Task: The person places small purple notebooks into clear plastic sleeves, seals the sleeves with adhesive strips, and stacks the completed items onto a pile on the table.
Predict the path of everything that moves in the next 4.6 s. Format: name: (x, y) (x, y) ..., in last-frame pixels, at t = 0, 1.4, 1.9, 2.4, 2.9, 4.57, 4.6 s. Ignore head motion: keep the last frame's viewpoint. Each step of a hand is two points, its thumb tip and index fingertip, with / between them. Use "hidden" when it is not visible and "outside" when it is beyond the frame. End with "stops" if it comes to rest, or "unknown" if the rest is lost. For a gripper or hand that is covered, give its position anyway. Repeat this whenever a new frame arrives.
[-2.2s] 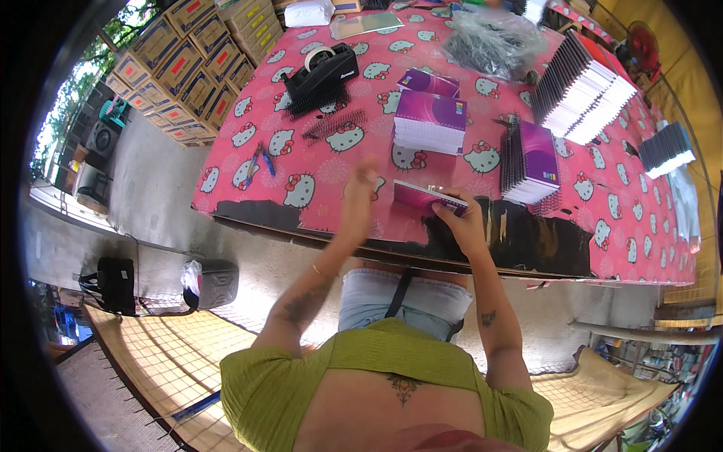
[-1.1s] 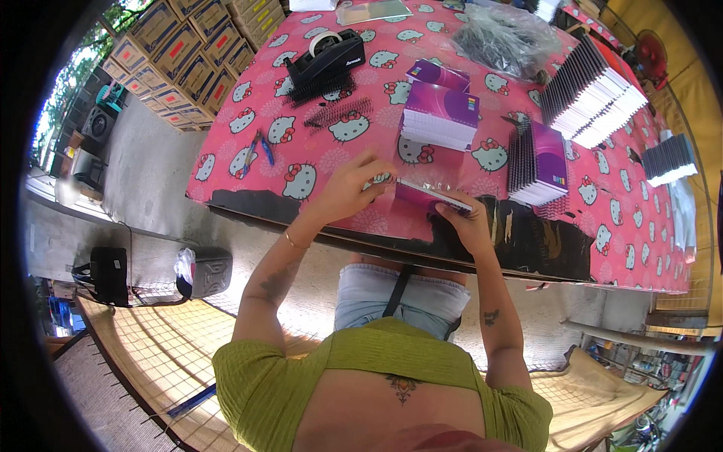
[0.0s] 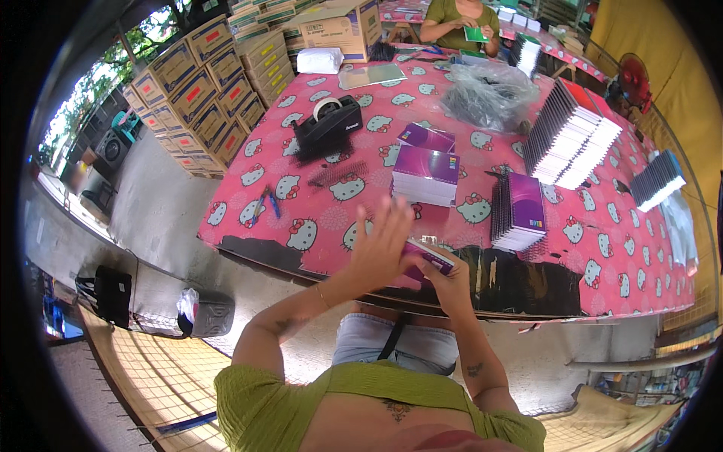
small purple notebook: (427, 259) (408, 266) (410, 265) (414, 265) (412, 259) (414, 272) (414, 272)
black spiral binding coil: (398, 235) (403, 254) (407, 257) (406, 251) (406, 245) hidden hidden
left hand: (416, 273)/(401, 225) (423, 283)/(416, 239) (421, 285)/(418, 247) (415, 258)/(418, 247) (424, 286)/(422, 246) (422, 264)/(424, 254) (423, 266)/(425, 255)
right hand: (422, 262)/(421, 248) (412, 272)/(410, 252) (414, 266)/(413, 248) (423, 267)/(424, 253) (422, 266)/(422, 258) (435, 257)/(435, 252) (435, 256)/(436, 251)

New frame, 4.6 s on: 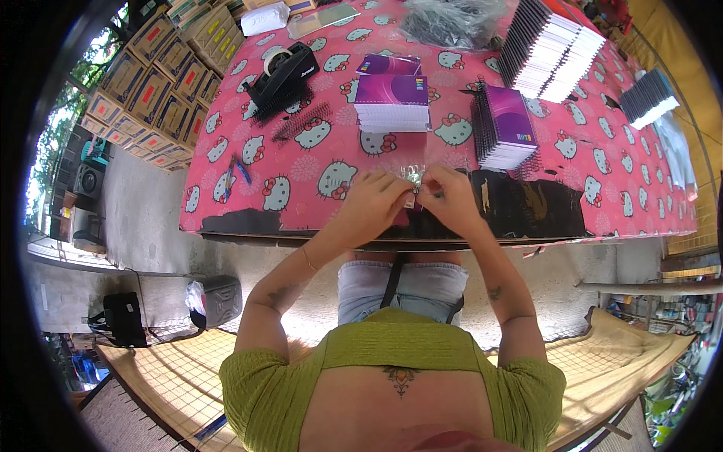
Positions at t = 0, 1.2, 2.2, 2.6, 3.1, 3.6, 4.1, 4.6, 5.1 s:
small purple notebook: (401, 207) (517, 137) (512, 113) stops
small purple notebook: (391, 89) (391, 89) (392, 89) (392, 90) (425, 150) (412, 180) stops
black spiral binding coil: hidden (542, 139) (491, 112) stops
black spiral binding coil: hidden hidden hidden hidden hidden hidden (297, 120) (351, 176) (356, 171)
left hand: (409, 198)/(410, 186) (514, 110)/(514, 94) (405, 112)/(406, 91) (398, 111)/(398, 98) (411, 145)/(414, 135) (398, 183)/(400, 161) (311, 115)/(307, 108) (360, 176)/(362, 167) (366, 168)/(364, 166)
right hand: (421, 186)/(421, 180) (534, 140)/(540, 121) (537, 131)/(545, 140) (450, 163)/(455, 147) (437, 171)/(451, 143) (423, 178)/(429, 163) (424, 185)/(424, 174) stops

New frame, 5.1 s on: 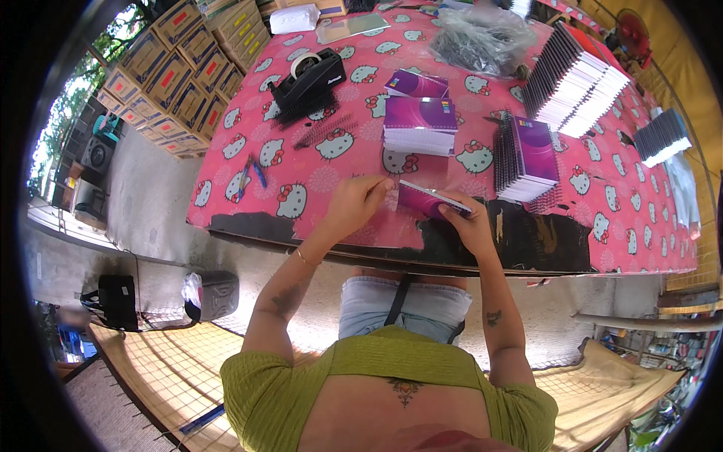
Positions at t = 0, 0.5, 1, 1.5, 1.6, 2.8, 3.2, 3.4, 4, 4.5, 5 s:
small purple notebook: (432, 201) (434, 205) (435, 208) (435, 222) (442, 218) (432, 220) (419, 217) (431, 224) (454, 209) (536, 147) (537, 148)
black spiral binding coil: (377, 189) (391, 189) (402, 181) (410, 197) (419, 195) hidden (419, 205) (435, 193) (480, 158) (511, 134) (518, 145)
left hand: (388, 187)/(386, 184) (404, 194)/(408, 181) (419, 208)/(411, 172) (428, 226)/(410, 174) (430, 248)/(416, 196) (447, 239)/(437, 189) (441, 251)/(438, 211) (441, 220)/(444, 205) (441, 200)/(454, 190) (508, 149)/(520, 149) (418, 136)/(423, 121)
right hand: (441, 209)/(439, 196) (441, 213)/(439, 199) (439, 213)/(438, 197) (438, 222)/(435, 203) (442, 221)/(439, 202) (431, 224)/(428, 203) (428, 225)/(425, 207) (440, 225)/(438, 208) (484, 206)/(494, 195) (540, 184)/(554, 164) (548, 210)/(546, 212)

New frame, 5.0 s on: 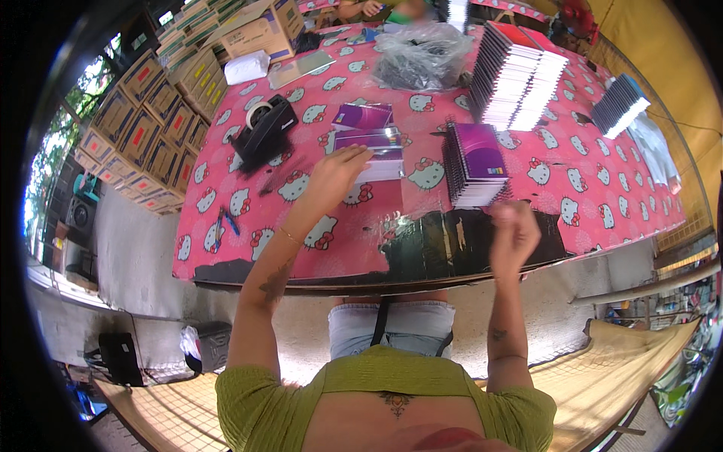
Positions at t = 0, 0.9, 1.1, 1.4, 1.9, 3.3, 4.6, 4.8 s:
small purple notebook: (369, 146) (391, 229) (393, 230) (388, 227) (389, 227) (403, 231) (389, 238) (378, 237)
black spiral binding coil: hidden (279, 182) (280, 166) (334, 231) (336, 223) (372, 205) (376, 227) (375, 226)
left hand: (366, 166)/(368, 151) (297, 171)/(294, 163) (292, 170)/(289, 160) (341, 228)/(340, 214) (346, 220)/(345, 208) (393, 255)/(375, 213) (406, 263)/(390, 217) (407, 274)/(394, 228)
right hand: (499, 208)/(499, 211) (399, 237)/(402, 223) (401, 233)/(401, 219) (398, 233)/(393, 218) (398, 234)/(393, 219) (406, 235)/(402, 218) (392, 243)/(386, 226) (393, 246)/(387, 225)

